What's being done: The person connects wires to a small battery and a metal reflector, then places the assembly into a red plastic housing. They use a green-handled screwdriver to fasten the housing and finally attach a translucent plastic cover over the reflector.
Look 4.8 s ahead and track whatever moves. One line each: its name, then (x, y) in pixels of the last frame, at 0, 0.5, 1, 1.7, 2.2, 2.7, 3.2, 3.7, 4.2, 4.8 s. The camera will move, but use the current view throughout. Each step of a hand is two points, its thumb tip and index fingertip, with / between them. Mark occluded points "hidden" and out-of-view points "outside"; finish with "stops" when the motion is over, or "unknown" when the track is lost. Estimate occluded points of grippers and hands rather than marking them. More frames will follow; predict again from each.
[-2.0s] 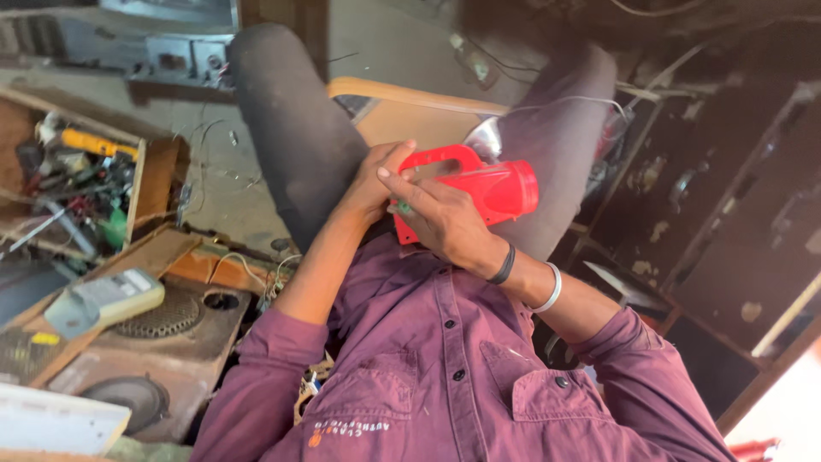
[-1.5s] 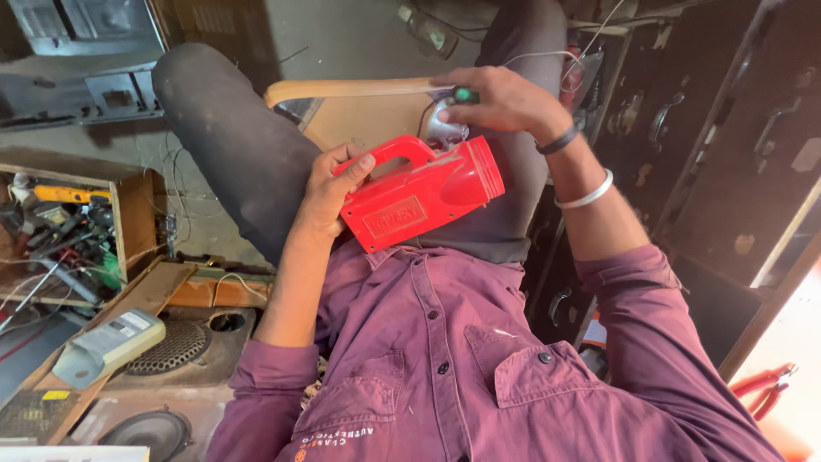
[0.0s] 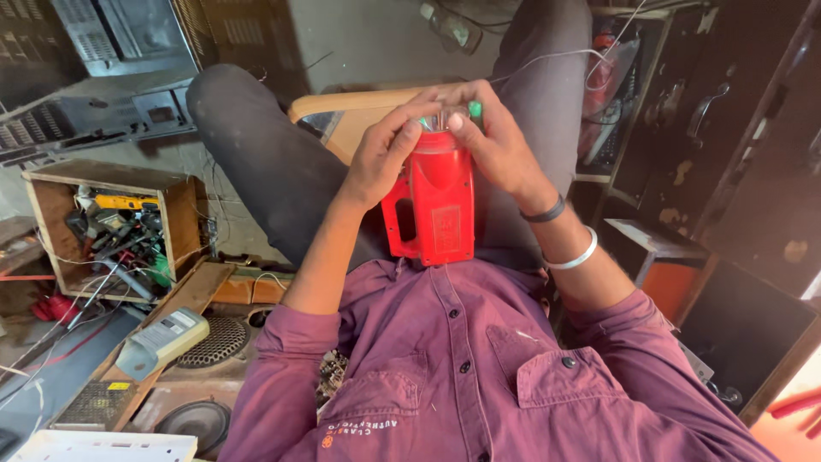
red plastic flashlight housing: (436, 195) (426, 188) (424, 190) (422, 189) (419, 191) (421, 190) (420, 192) (419, 185) (427, 177) (421, 178)
green-handled screwdriver: (475, 110) (511, 175) (469, 177) (449, 164) (435, 155) (435, 163) (440, 165) (446, 167) (491, 241) hidden
left hand: (417, 125)/(437, 102) (405, 112)/(412, 131) (401, 105)/(407, 128) (405, 105)/(404, 138) (413, 116)/(412, 129) (414, 115)/(414, 135) (411, 114)/(409, 134) (413, 112)/(414, 132) (419, 102)/(420, 122) (414, 103)/(412, 124)
right hand: (455, 116)/(453, 105) (488, 173)/(493, 156) (452, 184)/(447, 148) (437, 172)/(412, 134) (437, 166)/(422, 126) (440, 171)/(421, 142) (438, 164)/(420, 136) (451, 166)/(435, 131) (495, 244)/(491, 214) (479, 235)/(460, 213)

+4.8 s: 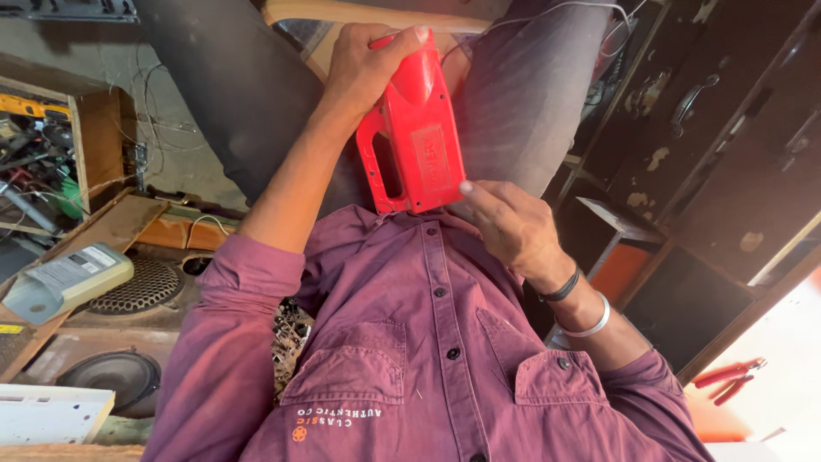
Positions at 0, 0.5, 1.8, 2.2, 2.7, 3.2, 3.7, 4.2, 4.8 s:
red plastic flashlight housing: (417, 128) (418, 125) (415, 128) (415, 127) (417, 131) (417, 135) (414, 131) (415, 135) (462, 125)
green-handled screwdriver: hidden hidden (469, 189) (480, 188) (483, 197) (477, 203) (476, 197) (479, 206) (720, 115)
left hand: (421, 31)/(412, 59) (421, 31)/(402, 69) (416, 33)/(413, 43) (415, 33)/(409, 48) (421, 38)/(407, 62) (419, 36)/(406, 60) (417, 36)/(404, 62) (415, 40)/(413, 49) (445, 22)/outside
right hand: (479, 204)/(468, 179) (471, 196)/(467, 157) (467, 198)/(469, 156) (466, 191)/(480, 149) (468, 197)/(480, 155) (471, 200)/(479, 160) (458, 196)/(483, 161) (453, 202)/(482, 168) (715, 98)/(711, 63)

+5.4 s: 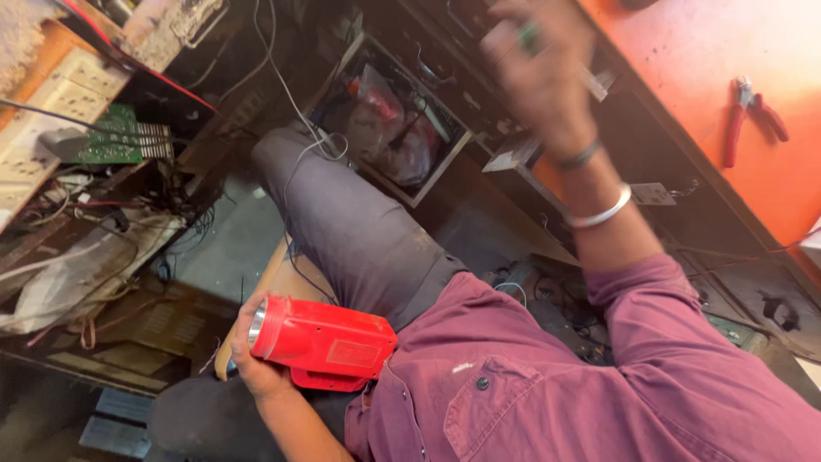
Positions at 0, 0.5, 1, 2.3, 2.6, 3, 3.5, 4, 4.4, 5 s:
red plastic flashlight housing: (326, 343) (323, 341) (369, 368) (347, 392) (346, 399) (349, 406) (360, 391) stops
green-handled screwdriver: (527, 36) (644, 32) (369, 302) hidden hidden (370, 293) (360, 270) (356, 281) (372, 268) (400, 320)
metal reflector: (258, 322) (256, 320) (325, 329) (332, 351) (335, 360) (349, 379) (355, 365) (353, 359) (347, 355) (350, 361)
translucent plastic cover: hidden hidden (294, 336) (297, 373) (288, 390) (293, 393) (294, 364) (270, 356) (270, 344) (294, 372)
black lens ring: hidden hidden (305, 330) hidden hidden hidden (517, 259) stops
left hand: (231, 340)/(260, 296) (229, 334)/(260, 292) (336, 360)/(341, 292) (326, 384)/(341, 319) (298, 392)/(336, 314) (319, 383)/(329, 322) (340, 359)/(344, 343) (339, 357)/(339, 345) (327, 349)/(318, 340) (325, 355)/(318, 349)
right hand: (505, 45)/(511, 28) (601, 19)/(639, 10) (372, 337)/(353, 308) unknown

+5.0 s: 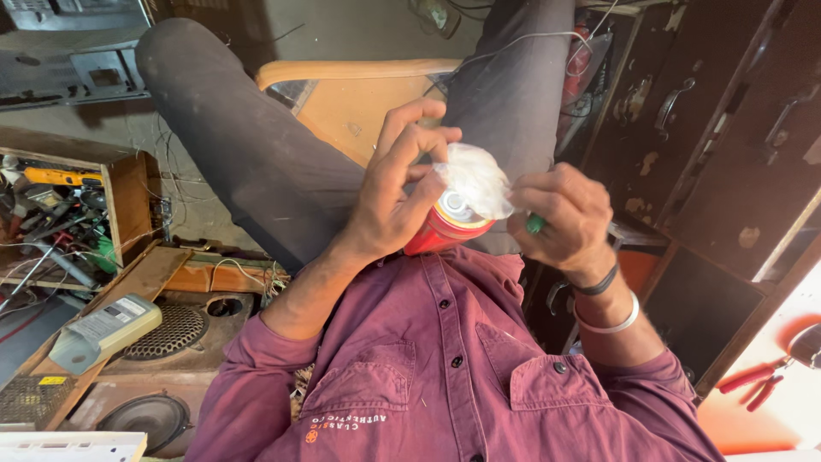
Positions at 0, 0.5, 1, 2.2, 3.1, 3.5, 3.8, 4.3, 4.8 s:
red plastic flashlight housing: (439, 231) (426, 227) (426, 237) (431, 224) (412, 237) (415, 238) (436, 231) (403, 234) (406, 241)
green-handled screwdriver: (535, 223) (522, 256) (530, 203) (519, 189) (494, 196) (492, 190) (535, 187) (533, 202) (531, 219)
translucent plastic cover: (475, 180) (468, 193) (469, 202) (472, 196) (444, 201) (445, 200) (453, 185) (454, 207) (459, 220)
left hand: (443, 172)/(442, 159) (418, 182)/(413, 184) (455, 193)/(467, 151) (458, 246)/(459, 129) (391, 237)/(495, 94) (421, 253)/(515, 180) (428, 240)/(504, 148) (434, 257)/(504, 147) (437, 269)/(510, 155)
right hand: (520, 198)/(518, 191) (496, 226)/(498, 229) (487, 239)/(507, 172) (475, 255)/(478, 151) (456, 247)/(445, 160) (453, 246)/(449, 160) (538, 193)/(522, 143) (786, 294)/(795, 282) (787, 290)/outside

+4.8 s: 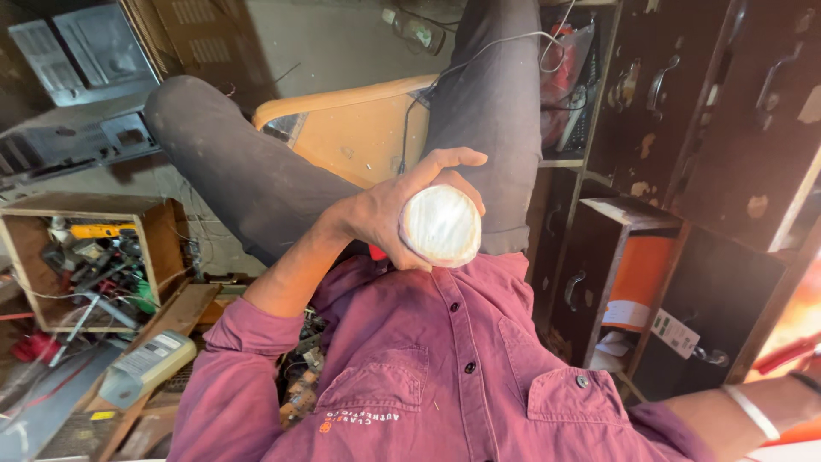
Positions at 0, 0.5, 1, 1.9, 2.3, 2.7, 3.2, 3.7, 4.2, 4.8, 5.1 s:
red plastic flashlight housing: (391, 249) (390, 257) (380, 263) (415, 241) (420, 231) (397, 186) (384, 195) (373, 143) (372, 157) (397, 124) (414, 136)
green-handled screwdriver: (508, 217) (503, 235) (486, 226) (509, 200) (519, 193) (517, 175) (477, 217) (440, 174) (436, 177) (443, 151) (459, 131)
translucent plastic cover: (440, 225) (457, 230) (445, 232) (466, 201) (476, 189) (472, 167) (431, 198) (401, 171) (399, 172) (399, 159) (382, 141)
black lens ring: hidden (437, 245) (407, 254) (444, 210) (458, 193) (422, 178) (410, 201) (387, 177) (384, 178) (386, 161) (373, 142)
left hand: (425, 274)/(480, 158) (437, 276)/(490, 144) (421, 285)/(466, 142) (431, 265)/(452, 171) (434, 263)/(444, 175) (433, 236)/(401, 155) (424, 219)/(395, 159) (386, 166)/(380, 118) (384, 178)/(383, 124) (434, 197)/(372, 122) (412, 157)/(365, 99)
right hand: (786, 265)/outside (472, 291)/(455, 187) (465, 287)/(420, 190) (462, 261)/(454, 161) (458, 238)/(465, 144) (450, 224)/(468, 117) (416, 261)/(420, 141) (413, 213)/(382, 128) (410, 215)/(389, 126) (431, 163)/(418, 108) (426, 145)/(424, 126)

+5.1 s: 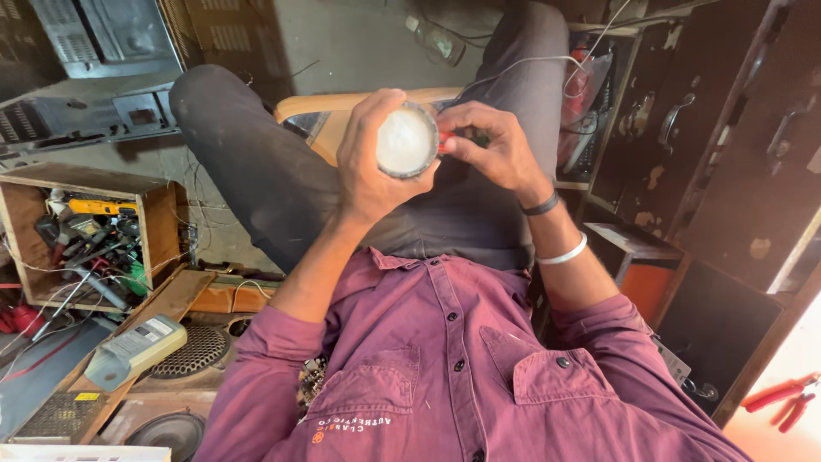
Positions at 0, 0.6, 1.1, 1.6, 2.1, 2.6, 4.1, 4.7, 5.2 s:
red plastic flashlight housing: (436, 139) (427, 131) (408, 126) (440, 136) (413, 146) (431, 163) (428, 142) (433, 152) (431, 160)
green-handled screwdriver: (478, 137) (465, 146) (451, 154) (476, 130) (449, 153) (452, 155) (464, 159) (454, 171) (453, 178)
translucent plastic cover: (404, 141) (415, 159) (415, 155) (418, 156) (420, 153) (414, 152) (430, 133) (426, 147) (421, 158)
black lens ring: (404, 141) (416, 158) (415, 155) (418, 155) (420, 153) (414, 152) (430, 133) (426, 147) (421, 158)
left hand: (432, 159)/(395, 98) (440, 169)/(410, 119) (426, 183)/(389, 100) (430, 182)/(405, 111) (431, 162)/(405, 106) (423, 173)/(409, 110) (426, 177)/(419, 101) (434, 165)/(419, 96) (426, 188)/(413, 117)
right hand: (446, 148)/(444, 129) (459, 151)/(458, 147) (432, 206)/(419, 109) (456, 148)/(453, 121) (434, 197)/(410, 115) (418, 199)/(418, 109) (407, 189)/(434, 100) (403, 193)/(427, 101) (414, 213)/(421, 118)

